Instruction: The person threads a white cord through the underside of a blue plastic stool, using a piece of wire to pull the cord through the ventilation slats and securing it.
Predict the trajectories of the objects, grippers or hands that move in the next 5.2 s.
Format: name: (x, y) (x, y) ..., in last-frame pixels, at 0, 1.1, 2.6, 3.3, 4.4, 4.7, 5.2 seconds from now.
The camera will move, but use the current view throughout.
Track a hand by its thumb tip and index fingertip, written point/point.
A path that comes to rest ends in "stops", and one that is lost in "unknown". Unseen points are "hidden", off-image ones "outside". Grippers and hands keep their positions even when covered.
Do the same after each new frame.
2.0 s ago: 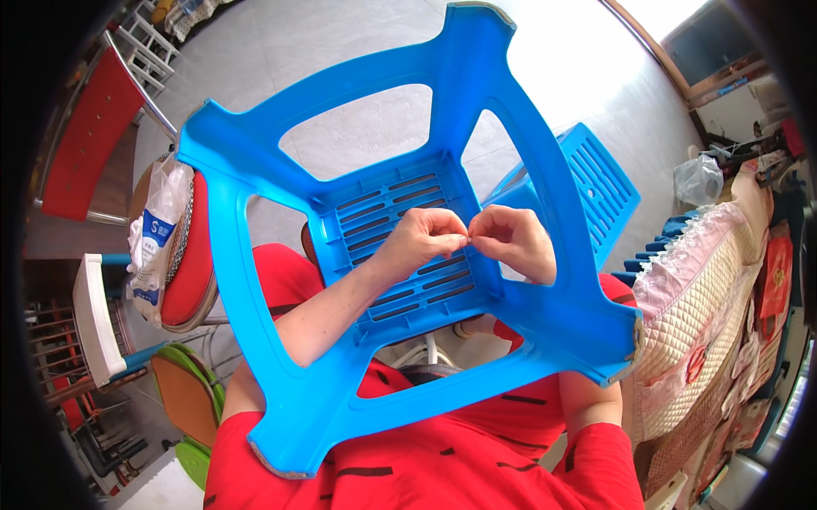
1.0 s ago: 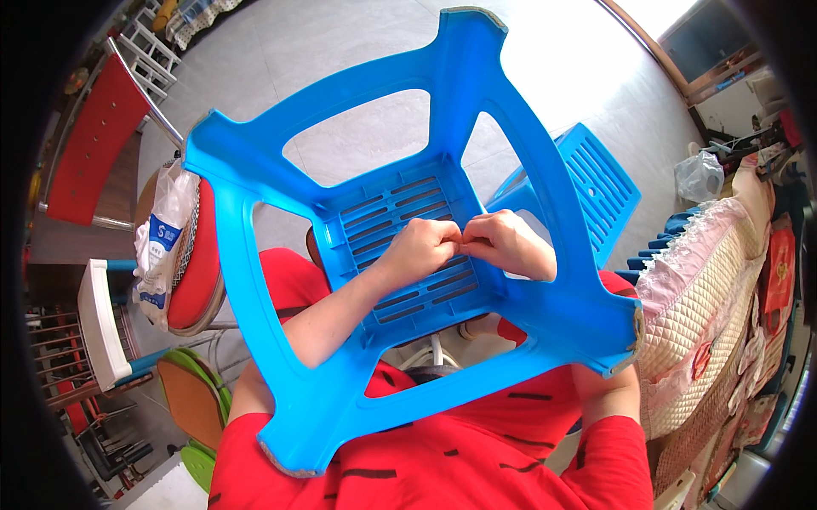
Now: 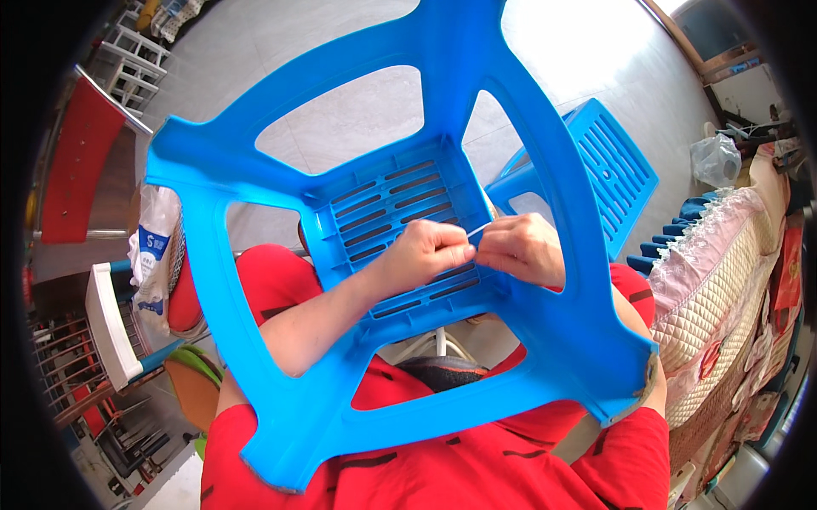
blue plastic stool: (396, 229) (407, 258) (412, 281) (410, 279) (425, 279) (428, 279) (421, 274)
white zip-tie cord: (477, 231) (473, 282) (434, 285) (471, 296) (476, 290) stops
left hand: (473, 252)/(447, 265) (334, 315)/(335, 302) (386, 298)/(389, 286) (462, 296)/(467, 297) (467, 290)/(469, 289) (450, 296)/(450, 296) (450, 291)/(448, 290)
right hand: (484, 261)/(488, 256) (472, 308)/(471, 304) (451, 295)/(440, 288) (478, 304)/(476, 295) (479, 292)/(478, 280) (617, 306)/(613, 292) (707, 338)/(703, 342)

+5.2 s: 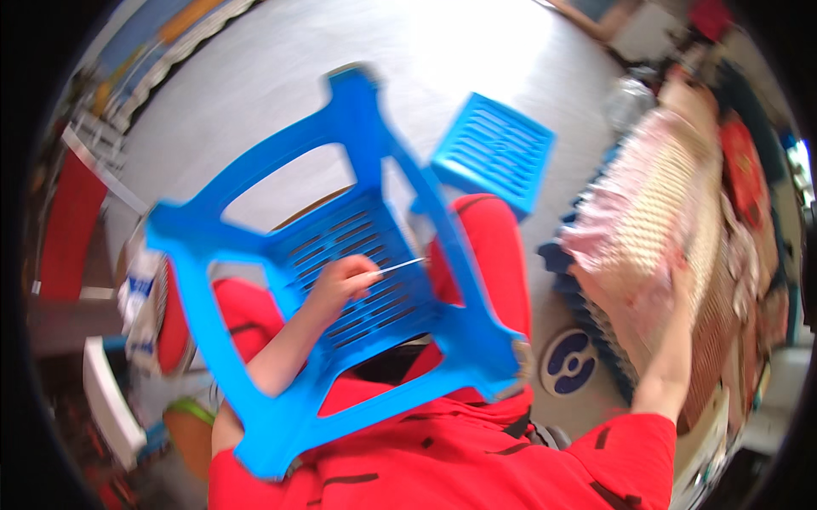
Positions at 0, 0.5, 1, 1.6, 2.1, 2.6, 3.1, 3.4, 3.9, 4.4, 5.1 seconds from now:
red-handled scissors: (679, 265) (696, 252) (495, 296) (384, 285) (404, 265) (383, 261) (373, 272) (371, 272) (392, 268) (385, 263) (393, 259)
white zip-tie cord: (398, 266) (398, 265) (395, 261) (387, 249) (384, 240) (380, 233) stops
left hand: (375, 277)/(375, 279) (378, 277)/(382, 277) (376, 263)/(381, 267) (368, 253)/(375, 254) (370, 248)/(379, 245) (365, 241)/(374, 240) (372, 238)/(380, 235) stops
right hand: (672, 251)/(672, 258) (695, 253)/(702, 246) (544, 303)/(532, 267) (474, 286)/(466, 270) (462, 243)/(455, 256) (442, 250)/(446, 255) (441, 248)/(444, 252) (441, 250)/(441, 250) (460, 258)/(457, 250) (446, 254)/(448, 252) (446, 257)/(447, 247)

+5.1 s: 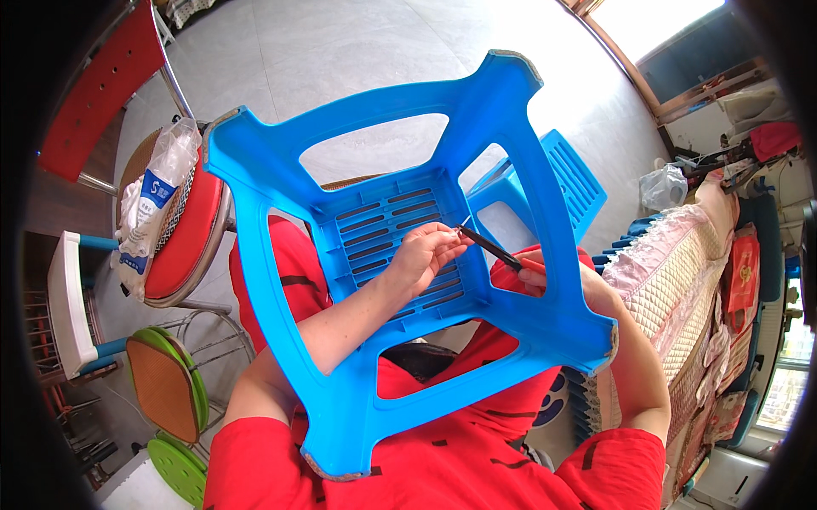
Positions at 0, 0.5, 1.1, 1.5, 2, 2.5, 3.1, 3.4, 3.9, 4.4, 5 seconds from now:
red-handled scissors: (517, 265) (516, 265) (516, 264) (514, 265) (580, 205) (563, 180) (564, 192) stops
white zip-tie cord: (460, 228) (460, 228) (460, 228) (460, 228) (463, 236) (466, 235) (466, 237) (465, 235) (461, 240) (471, 244) (456, 243)
left hand: (453, 235)/(458, 234) (452, 233)/(458, 234) (454, 234)/(460, 235) (452, 236)/(459, 236) (452, 240)/(458, 240) (454, 244)/(458, 244) (449, 238)/(460, 245) (458, 251)/(462, 245) (460, 245)/(461, 239) (460, 244)/(461, 240) (451, 238)/(451, 236)
right hand: (523, 276)/(517, 266) (522, 275)/(519, 275) (523, 276)/(515, 266) (518, 281)/(515, 269) (575, 206)/(570, 190) (562, 197)/(564, 184) (472, 229)/(471, 239) (473, 228)/(469, 233) (470, 230)/(467, 235) (504, 224)/(503, 215) (457, 248)/(456, 237)

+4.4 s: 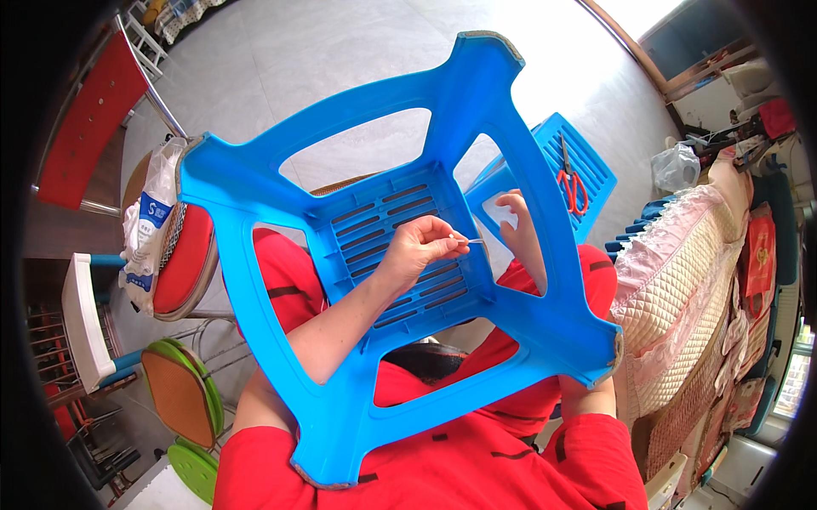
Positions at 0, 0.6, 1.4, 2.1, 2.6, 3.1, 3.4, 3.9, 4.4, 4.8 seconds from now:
white zip-tie cord: (468, 241) (453, 239) (446, 229) (422, 253) (418, 258) (406, 264) (415, 268) (429, 219) (409, 265) (388, 256)
white zip-tie piece: hidden hidden hidden (325, 318) (328, 277) (345, 257) (354, 262) (341, 262) (352, 242) (375, 264)
left hand: (457, 241)/(457, 237) (448, 236)/(448, 233) (434, 218)/(442, 216) (312, 313)/(326, 308) (321, 287)/(321, 282) (332, 266)/(335, 261) (339, 267)/(339, 262) (339, 268)/(339, 270) (356, 263)/(356, 262) (355, 261)/(363, 249)
right hand: (504, 216)/(502, 207) (455, 245)/(453, 233) (454, 239)/(450, 234) (448, 250)/(443, 247) (443, 254)/(437, 254) (430, 255)/(426, 256) (434, 257)/(428, 255) (445, 226)/(436, 229) (412, 265)/(413, 265) (413, 257)/(414, 264)

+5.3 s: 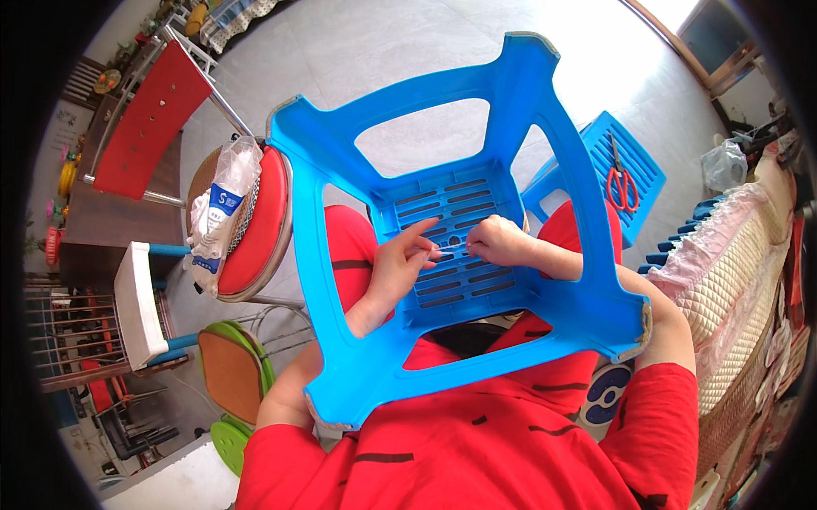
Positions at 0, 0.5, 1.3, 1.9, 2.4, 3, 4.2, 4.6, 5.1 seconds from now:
white zip-tie cord: (451, 250) (452, 247) (451, 248) (466, 214) (479, 222) (511, 231) (499, 227) stops
left hand: (427, 251)/(433, 222) (435, 254)/(436, 215) (432, 258)/(438, 231) (447, 202)/(461, 201) (473, 223)/(479, 221) (483, 218)/(491, 222) (492, 229)/(494, 241) stops
right hand: (472, 249)/(473, 255) (472, 249)/(473, 255) (472, 245)/(471, 251) (484, 222)/(481, 231) (485, 226)/(482, 229) (527, 207)/(528, 204) (504, 227)/(500, 225) stops

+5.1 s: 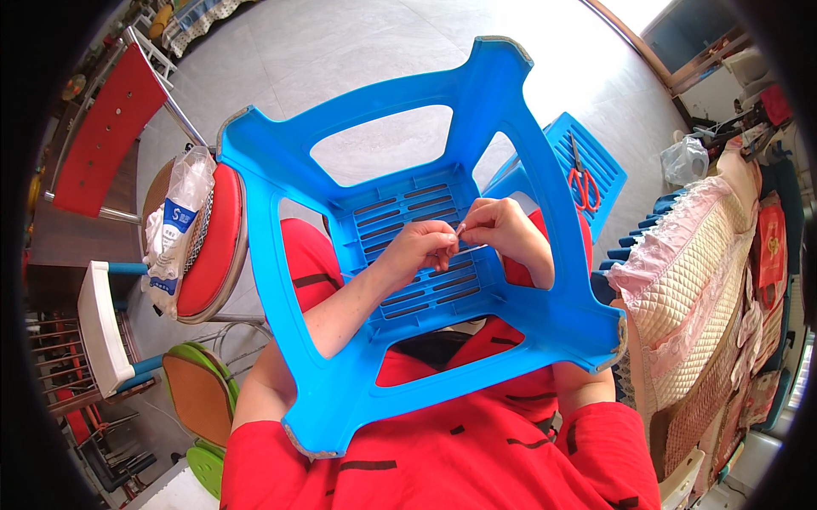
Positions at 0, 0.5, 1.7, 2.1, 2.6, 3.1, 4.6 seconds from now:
left hand: (452, 236)/(453, 248) (450, 235)/(450, 246) (451, 237)/(454, 246) (455, 238)/(456, 247) (455, 232)/(463, 237) (453, 241)/(459, 250) (193, 149)/(197, 148)
right hand: (467, 237)/(460, 231) (465, 229)/(460, 226) (464, 237)/(462, 233) (462, 241)/(460, 236) (466, 235)/(463, 228) (464, 243)/(459, 236) (514, 199)/(511, 181)

